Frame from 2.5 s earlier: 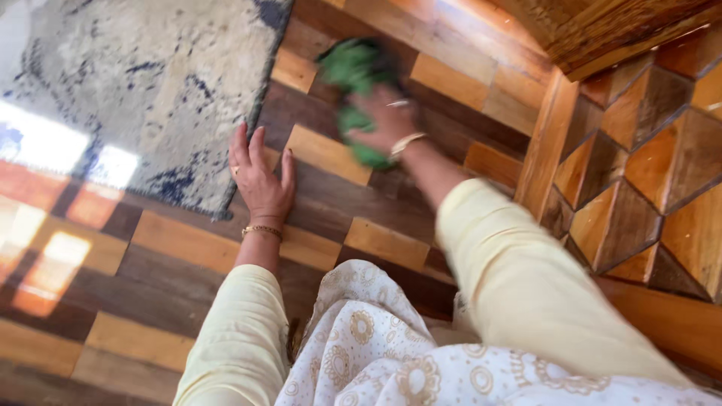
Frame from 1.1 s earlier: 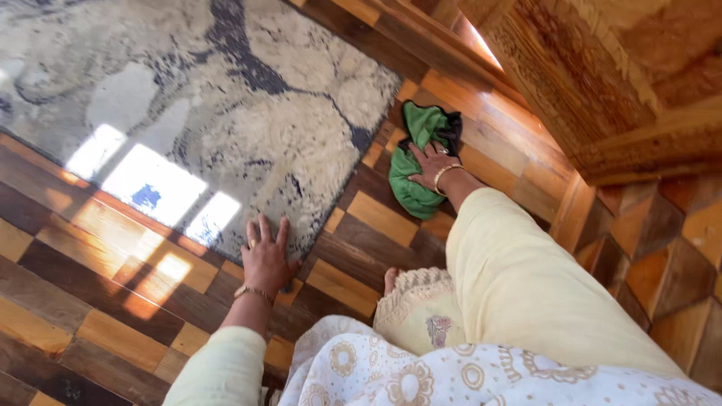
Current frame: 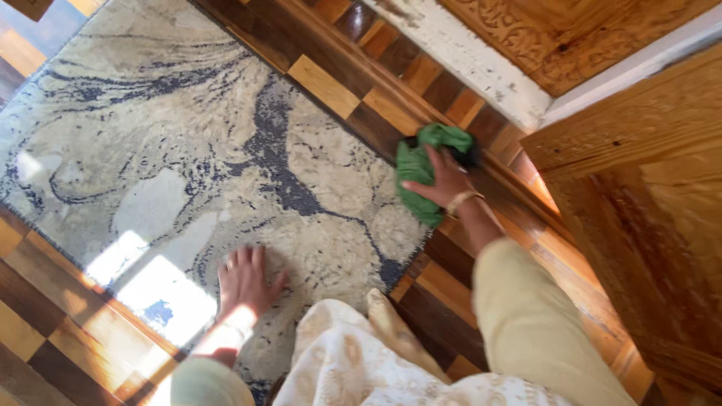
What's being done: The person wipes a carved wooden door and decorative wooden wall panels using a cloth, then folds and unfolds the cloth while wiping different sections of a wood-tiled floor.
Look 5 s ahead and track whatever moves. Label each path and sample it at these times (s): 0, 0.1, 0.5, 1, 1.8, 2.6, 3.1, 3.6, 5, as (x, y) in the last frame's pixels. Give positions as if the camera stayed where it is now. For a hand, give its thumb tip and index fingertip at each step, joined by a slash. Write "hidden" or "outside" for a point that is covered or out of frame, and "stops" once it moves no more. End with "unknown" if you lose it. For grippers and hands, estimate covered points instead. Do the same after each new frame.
green and dark grey cloth: (429, 169) (442, 175) (380, 110) (424, 149) (274, 27) outside outside outside (467, 127)
left hand: (288, 273)/(261, 243) (263, 227)/(237, 198) (248, 145)/(221, 120) (247, 148)/(222, 120) (243, 118)/(222, 94) (226, 43)/(207, 20) (225, 50)/(204, 25) (227, 48)/(206, 25) (228, 70)/(221, 44)
right hand: (406, 187)/(427, 145) (421, 189)/(448, 153) (368, 119)/(380, 90) (409, 146)/(440, 136) (265, 50)/(270, 21) outside (205, 23)/outside (192, 5)/outside (453, 158)/(480, 111)

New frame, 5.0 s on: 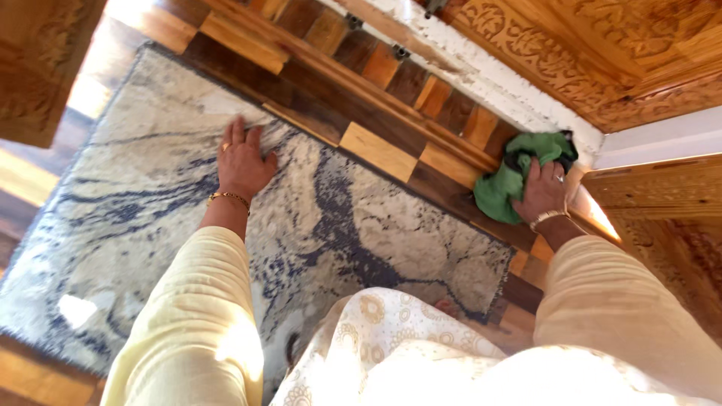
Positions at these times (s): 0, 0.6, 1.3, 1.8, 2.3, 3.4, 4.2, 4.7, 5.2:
green and dark grey cloth: (523, 171) (376, 117) (143, 237) (116, 117) (205, 8) outside outside outside outside
carved wooden door: (39, 62) (39, 62) (104, 9) outside stops
left hand: (273, 154)/(258, 126) (130, 166)/(110, 134) outside outside (110, 178)/(100, 164) (51, 100)/(4, 92) (59, 98)/(1, 87) (62, 100)/outside (56, 95)/outside
right hand: (511, 201)/(536, 156) (380, 156)/(378, 101) (145, 247)/(126, 206) (96, 125)/(103, 89) (199, 36)/outside outside outside outside outside

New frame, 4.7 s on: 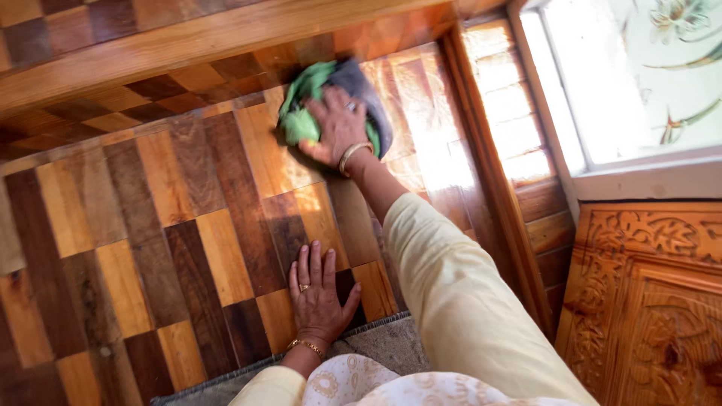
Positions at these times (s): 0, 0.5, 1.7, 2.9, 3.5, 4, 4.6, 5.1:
green and dark grey cloth: (329, 113) (320, 119) (192, 249) (36, 214) (299, 140) (104, 214) (85, 220) (21, 230)
left hand: (357, 285)/(329, 249) (358, 285)/(328, 248) (117, 268)/(121, 249) (37, 277)/outside (31, 278)/(1, 254) (42, 281)/outside (42, 284)/outside (40, 281)/outside
right hand: (307, 146)/(312, 97) (259, 127)/(282, 73) (207, 275)/(198, 226) outside/(32, 181) (282, 105)/(331, 87) (65, 187)/(112, 146) (79, 197)/(78, 157) (24, 220)/outside

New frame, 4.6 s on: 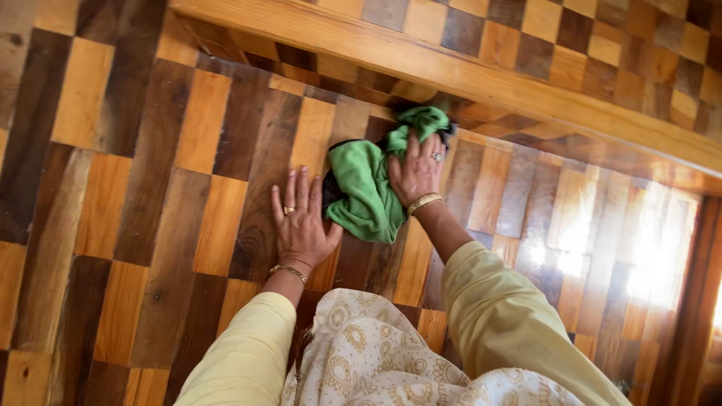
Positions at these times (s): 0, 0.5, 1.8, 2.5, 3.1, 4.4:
green and dark grey cloth: (378, 178) (326, 159) (385, 181) (430, 213) (239, 213) (185, 111)
left hand: (337, 220)/(314, 173) (342, 219)/(315, 181) (338, 218)/(309, 177) (308, 219)/(301, 205) (137, 208)/(131, 172) (75, 105)/(33, 76)
right hand: (390, 159)/(411, 127) (334, 152)/(330, 116) (364, 160)/(353, 121) (406, 234)/(427, 169) (226, 256)/(200, 206) (151, 113)/(178, 65)

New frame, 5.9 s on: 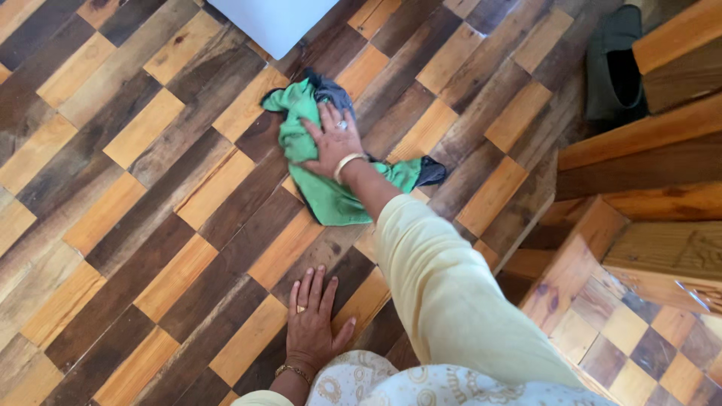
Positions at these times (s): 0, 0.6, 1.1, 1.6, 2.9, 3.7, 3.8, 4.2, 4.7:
green and dark grey cloth: (333, 156) (258, 139) (396, 123) (436, 252) (241, 187) (188, 35) (160, 15) (23, 84) outside
left hand: (353, 315)/(331, 275) (356, 319)/(332, 279) (357, 316)/(336, 276) (352, 308)/(338, 272) (102, 163)/(66, 146) (95, 167)/(60, 150) (98, 165)/(63, 151) (97, 165)/(61, 151) (93, 164)/(56, 152)
right hand: (304, 160)/(308, 109) (218, 170)/(211, 121) (368, 118)/(403, 76) (399, 268)/(438, 227) (208, 209)/(235, 160) (146, 47)/(176, 0) (112, 32)/outside (14, 126)/outside outside

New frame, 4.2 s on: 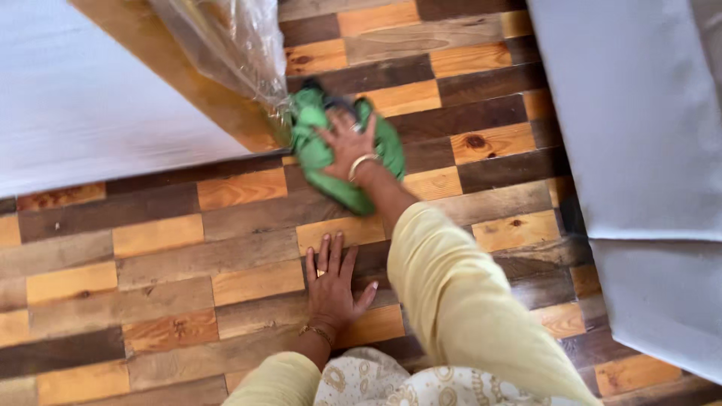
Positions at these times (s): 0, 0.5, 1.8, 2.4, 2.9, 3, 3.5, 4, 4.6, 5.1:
green and dark grey cloth: (343, 144) (373, 86) (281, 229) (122, 231) (263, 239) (281, 257) (252, 311) (424, 241) (280, 269) (155, 357)
left hand: (373, 283)/(352, 246) (374, 284)/(349, 246) (200, 236)/(210, 229) (113, 242)/(95, 221) (275, 259)/(262, 225) (293, 285)/(286, 250) (267, 337)/(267, 298) (433, 272)/(433, 241) (275, 296)/(264, 257) outside/(92, 369)
right hand: (313, 174)/(314, 127) (337, 96)/(356, 52) (275, 232)/(295, 200) (141, 255)/(113, 213) (299, 259)/(296, 205) (318, 281)/(317, 225) (277, 332)/(265, 284) (455, 263)/(482, 211) (298, 297)/(323, 255) (234, 329)/(234, 322)

